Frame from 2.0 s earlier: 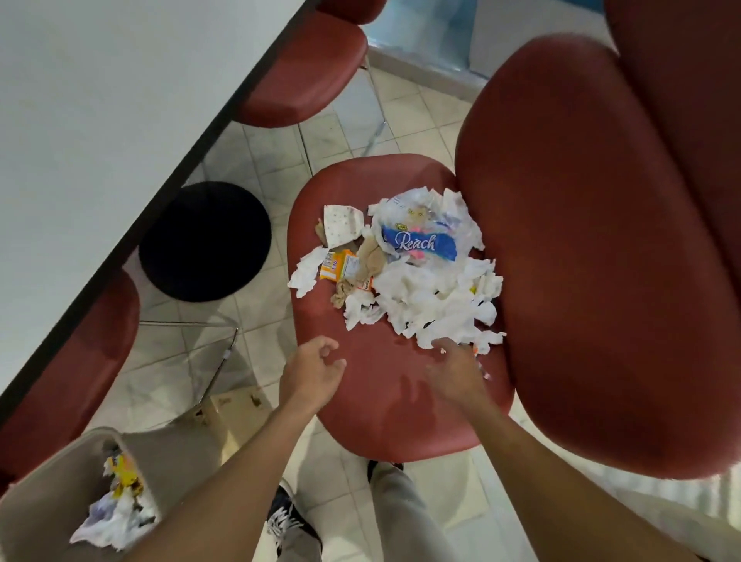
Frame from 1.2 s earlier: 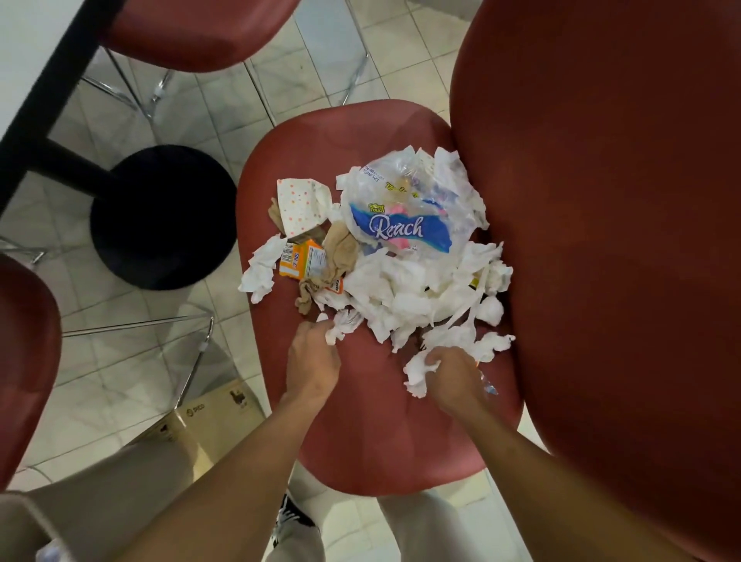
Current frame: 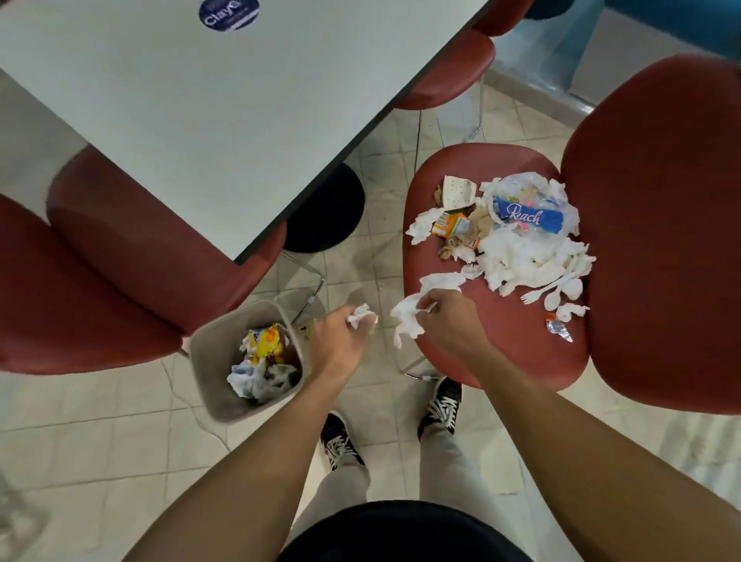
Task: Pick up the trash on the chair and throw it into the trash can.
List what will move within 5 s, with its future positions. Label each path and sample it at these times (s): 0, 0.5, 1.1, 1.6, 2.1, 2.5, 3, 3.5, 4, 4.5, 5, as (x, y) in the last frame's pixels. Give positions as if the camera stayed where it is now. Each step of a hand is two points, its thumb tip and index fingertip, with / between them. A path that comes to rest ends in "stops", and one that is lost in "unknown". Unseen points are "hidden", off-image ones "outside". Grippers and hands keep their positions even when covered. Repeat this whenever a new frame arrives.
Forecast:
small crumpled white tissue: (361, 315) (245, 362) hidden hidden hidden hidden hidden hidden hidden hidden hidden
torn white tissue: (415, 308) (290, 343) (241, 381) hidden hidden hidden hidden hidden hidden hidden hidden
white tissue strip: hidden hidden hidden hidden hidden (509, 257) (504, 262) (512, 255) (475, 273) (341, 318) (205, 382)
ragged white tissue: hidden hidden hidden hidden hidden (530, 264) (521, 269) (544, 264) (511, 263) (376, 300) (238, 349)
left hand: (373, 309)/(364, 314) (255, 358)/(248, 355) (219, 372)/(216, 359) (299, 336)/(300, 322) (435, 288)/(434, 276) (506, 270)/(502, 254) (502, 248)/(497, 244) (496, 250)/(500, 252) (460, 253)/(465, 258) (330, 294)/(332, 295) (195, 353)/(191, 357)
right hand: (425, 314)/(416, 309) (299, 347)/(292, 344) (257, 365)/(251, 358) (350, 324)/(347, 315) (498, 305)/(496, 299) (548, 284)/(546, 272) (524, 273)/(524, 264) (546, 267)/(546, 267) (515, 262)/(518, 268) (383, 295)/(388, 303) (251, 344)/(255, 347)

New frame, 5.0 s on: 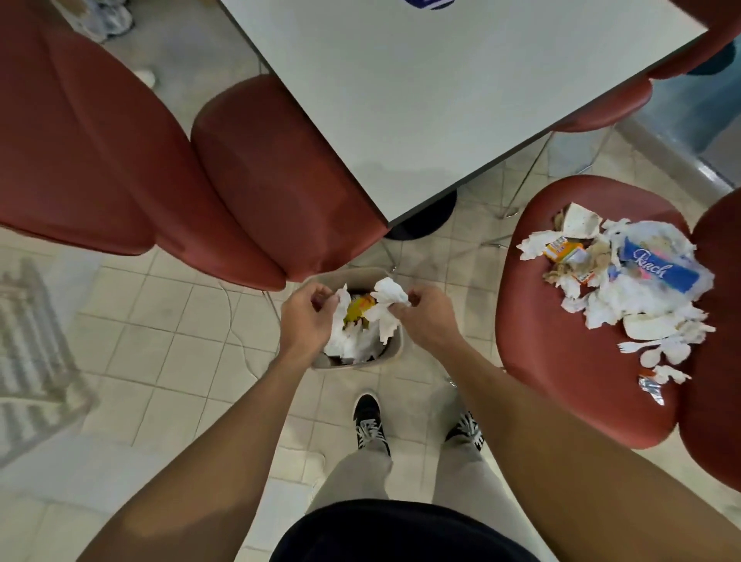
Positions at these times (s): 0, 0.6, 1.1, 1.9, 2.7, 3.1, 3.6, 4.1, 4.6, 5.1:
white tissue wad: (573, 304) (573, 304) (573, 304) (600, 317) (596, 315) (581, 309) (471, 312) (351, 313) hidden hidden
flattened white paper cup: (648, 327) (648, 327) (648, 327) (658, 325) (665, 329) (651, 313) (543, 308) (417, 305) (374, 314) hidden
left hand: (335, 295)/(333, 298) (364, 302)/(368, 292) (505, 290)/(519, 282) (623, 319)/(624, 307) (613, 313)/(619, 298) (598, 309)/(604, 294) (487, 316)/(486, 298) (362, 324)/(353, 306) (350, 318)/(336, 304) (461, 309)/(455, 295)
right hand: (393, 303)/(397, 307) (424, 304)/(428, 282) (566, 301)/(569, 285) (669, 329)/(684, 320) (665, 332)/(676, 337) (655, 321)/(673, 325) (554, 317)/(559, 317) (425, 309)/(429, 309) (407, 306)/(409, 292) (535, 315)/(535, 305)

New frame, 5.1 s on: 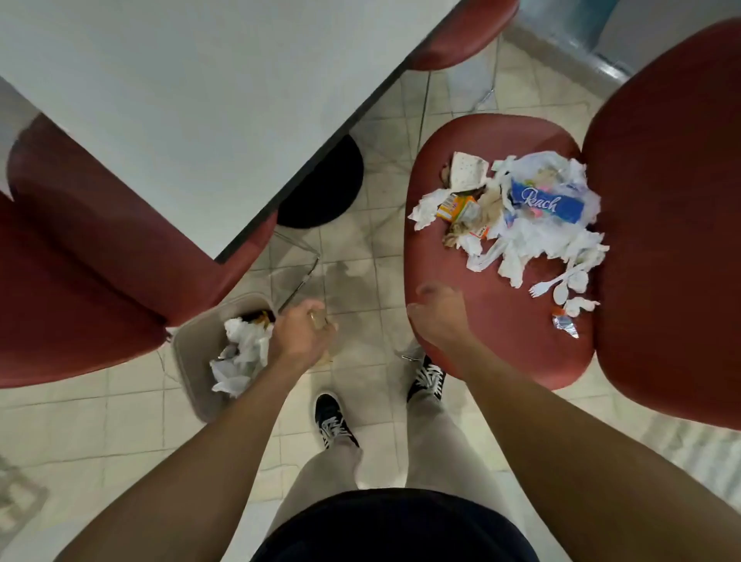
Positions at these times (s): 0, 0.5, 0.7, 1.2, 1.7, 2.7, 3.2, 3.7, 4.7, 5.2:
thin twisted white scrap: (484, 258) (484, 258) (484, 258) (495, 252) (493, 254) (491, 263) (417, 296) (267, 354) hidden hidden
small white tissue piece: (512, 269) (512, 269) (512, 269) (508, 276) (518, 275) (530, 275) (455, 287) (319, 333) hidden hidden
left hand: (336, 323)/(328, 308) (472, 277)/(472, 262) (490, 267)/(499, 256) (485, 269)/(496, 260) (484, 269)/(485, 271) (495, 272)/(500, 265) (419, 290)/(416, 285) (255, 348)/(255, 341) (307, 324)/(310, 311) (452, 258)/(455, 247)
right hand: (412, 307)/(415, 292) (521, 283)/(524, 267) (523, 274)/(525, 252) (512, 278)/(506, 274) (524, 274)/(523, 266) (534, 273)/(536, 265) (462, 288)/(463, 276) (318, 334)/(322, 320) (377, 315)/(383, 298) (506, 277)/(510, 267)

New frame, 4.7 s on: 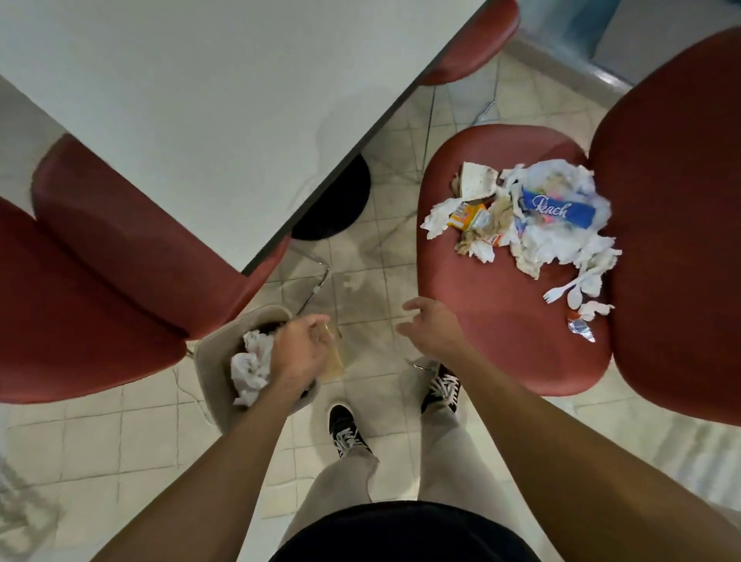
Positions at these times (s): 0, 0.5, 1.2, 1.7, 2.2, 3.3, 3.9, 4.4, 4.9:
crumpled brown napkin: (497, 219) (497, 219) (489, 226) (507, 250) (463, 281) (257, 364) (263, 359) stops
stained tissue wad: (528, 267) (528, 267) (519, 262) (531, 275) (496, 296) (271, 366) hidden hidden hidden
left hand: (328, 334)/(331, 321) (468, 265)/(470, 255) (477, 245)/(478, 242) (502, 257)/(502, 252) (455, 303)/(458, 301) (242, 393)/(223, 379) (350, 331)/(335, 316) (458, 254)/(443, 237) (449, 231)/(451, 204)
right hand: (398, 324)/(402, 306) (522, 283)/(524, 273) (527, 276)/(519, 265) (539, 286)/(532, 280) (506, 309)/(501, 297) (267, 382)/(270, 350) (404, 322)/(407, 307) (496, 271)/(499, 260) (481, 250)/(497, 246)

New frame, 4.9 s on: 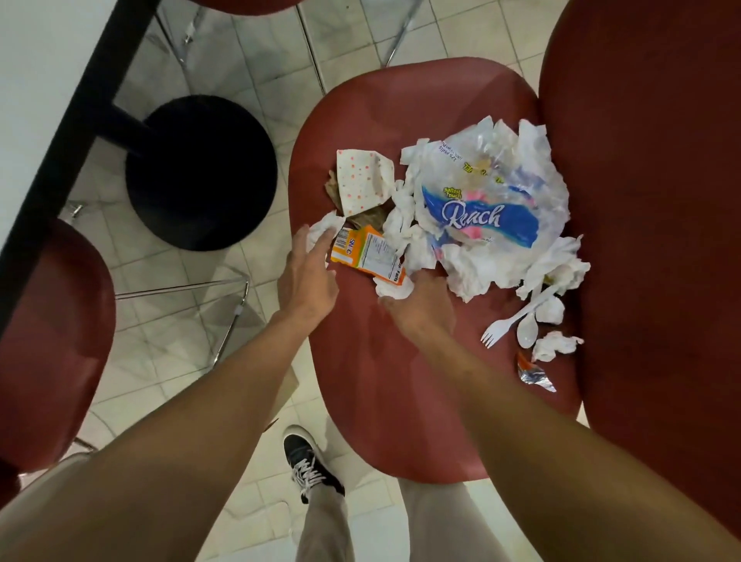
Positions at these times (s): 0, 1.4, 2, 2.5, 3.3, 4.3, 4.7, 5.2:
long crumpled white tissue: (323, 229) (118, 528) outside hidden hidden hidden hidden hidden
crumpled white tissue ball: (394, 287) (201, 512) outside hidden hidden hidden hidden hidden
orange snack wrapper: (367, 253) (367, 253) (367, 253) (367, 253) (367, 253) (373, 274) (336, 315) (204, 490)
wrinkled white tissue: (418, 251) (418, 251) (418, 251) (418, 251) (418, 251) (409, 254) (420, 296) (319, 462)
left hand: (331, 271)/(327, 228) outside/(112, 533) outside outside (336, 338)/(329, 302) (356, 285)/(371, 255) (338, 328)/(330, 320) (206, 508)/(201, 527)
right hand: (379, 296)/(409, 275) (201, 552)/(227, 515) outside outside/(120, 526) (415, 331)/(429, 288) (426, 277)/(421, 260) (432, 334)/(427, 315) (346, 506)/(341, 463)

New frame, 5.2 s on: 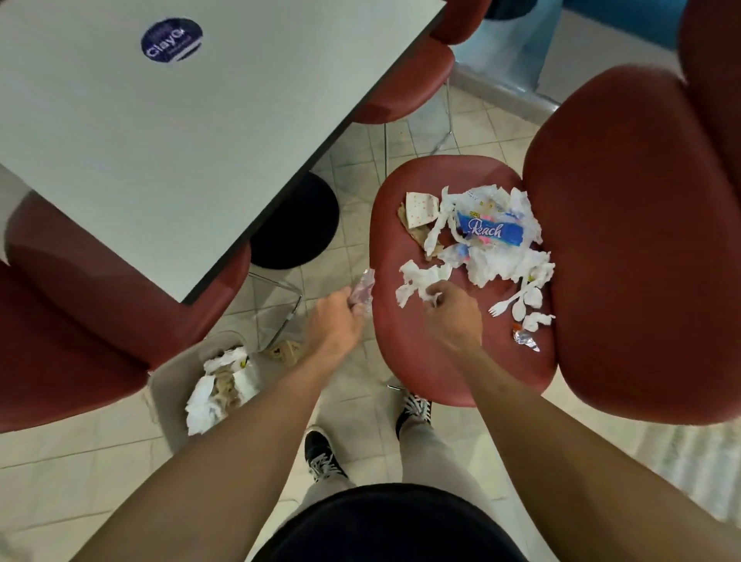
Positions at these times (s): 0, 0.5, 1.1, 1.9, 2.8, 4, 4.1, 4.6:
orange snack wrapper: (362, 290) (246, 352) (229, 397) stops
wrinkled white tissue: (420, 280) (284, 342) (168, 397) hidden hidden hidden hidden hidden
crushed polka-dot paper cup: (421, 209) (421, 209) (421, 209) (421, 209) (424, 208) (431, 216) (434, 224) (388, 263)
brown paper scrap with tissue: (417, 233) (417, 233) (417, 233) (417, 233) (425, 238) (442, 261) (447, 264) (431, 278)
left hand: (358, 303)/(356, 310) (218, 386)/(220, 392) (159, 420)/(153, 404) (297, 345)/(302, 332) (426, 226)/(420, 207) (417, 232)/(416, 227) (417, 235)/(417, 230) (379, 273)/(377, 270)
right hand: (431, 303)/(427, 289) (299, 363)/(294, 349) (182, 427)/(190, 397) (368, 340)/(370, 327) (430, 252)/(429, 225) (460, 277)/(457, 258) (464, 277)/(457, 263) (450, 293)/(448, 286)

